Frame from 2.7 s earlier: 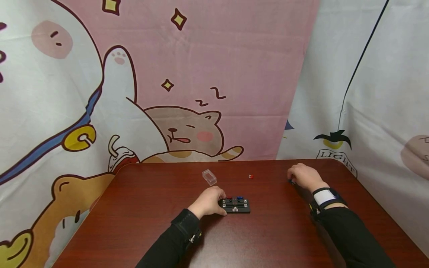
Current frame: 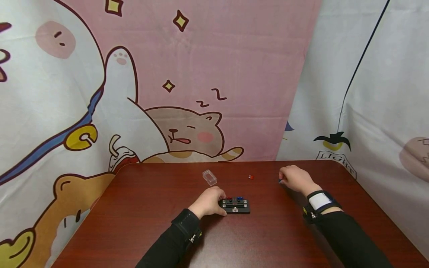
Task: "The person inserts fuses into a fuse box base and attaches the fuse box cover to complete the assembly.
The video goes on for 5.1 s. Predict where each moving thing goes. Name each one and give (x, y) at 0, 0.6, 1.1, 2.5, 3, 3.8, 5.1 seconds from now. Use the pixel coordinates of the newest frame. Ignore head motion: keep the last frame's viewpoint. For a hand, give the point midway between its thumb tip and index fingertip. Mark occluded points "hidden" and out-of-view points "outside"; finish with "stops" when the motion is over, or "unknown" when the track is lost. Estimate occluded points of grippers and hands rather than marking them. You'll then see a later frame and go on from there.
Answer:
blue blade fuse: (281, 182) (270, 185) (261, 187) (238, 190) (234, 194) (228, 199) hidden
right hand: (283, 182) (272, 185) (262, 188) (239, 192) (234, 196) (229, 202) (230, 204)

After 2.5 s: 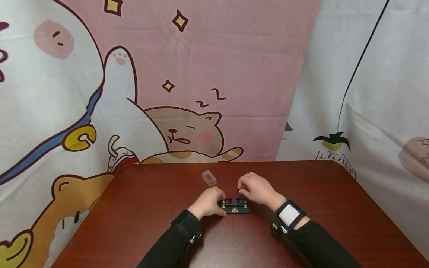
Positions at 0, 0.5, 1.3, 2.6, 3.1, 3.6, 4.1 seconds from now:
blue blade fuse: (238, 191) (233, 195) (228, 200) hidden hidden hidden hidden
right hand: (239, 193) (234, 196) (229, 202) stops

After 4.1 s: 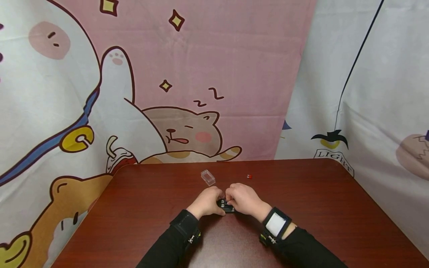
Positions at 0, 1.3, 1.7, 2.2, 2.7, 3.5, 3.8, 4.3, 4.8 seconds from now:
right hand: (228, 204) (245, 184) (250, 182) stops

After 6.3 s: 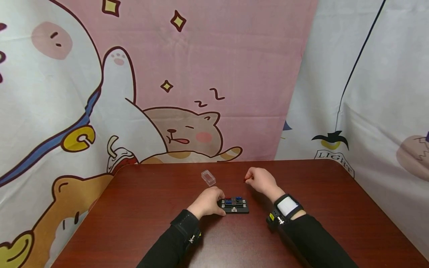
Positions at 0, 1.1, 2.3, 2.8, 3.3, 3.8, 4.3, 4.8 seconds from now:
red blade fuse: (245, 179) (239, 193) (238, 200) stops
right hand: (246, 182) (240, 195) (239, 203) stops

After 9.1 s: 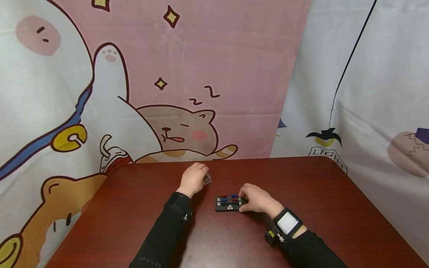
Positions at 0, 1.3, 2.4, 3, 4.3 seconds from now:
clear plastic fuse box cover: (206, 179) (207, 180) (228, 193) (232, 197) (232, 199)
left hand: (204, 177) (203, 183) (225, 195) (230, 200) (229, 202)

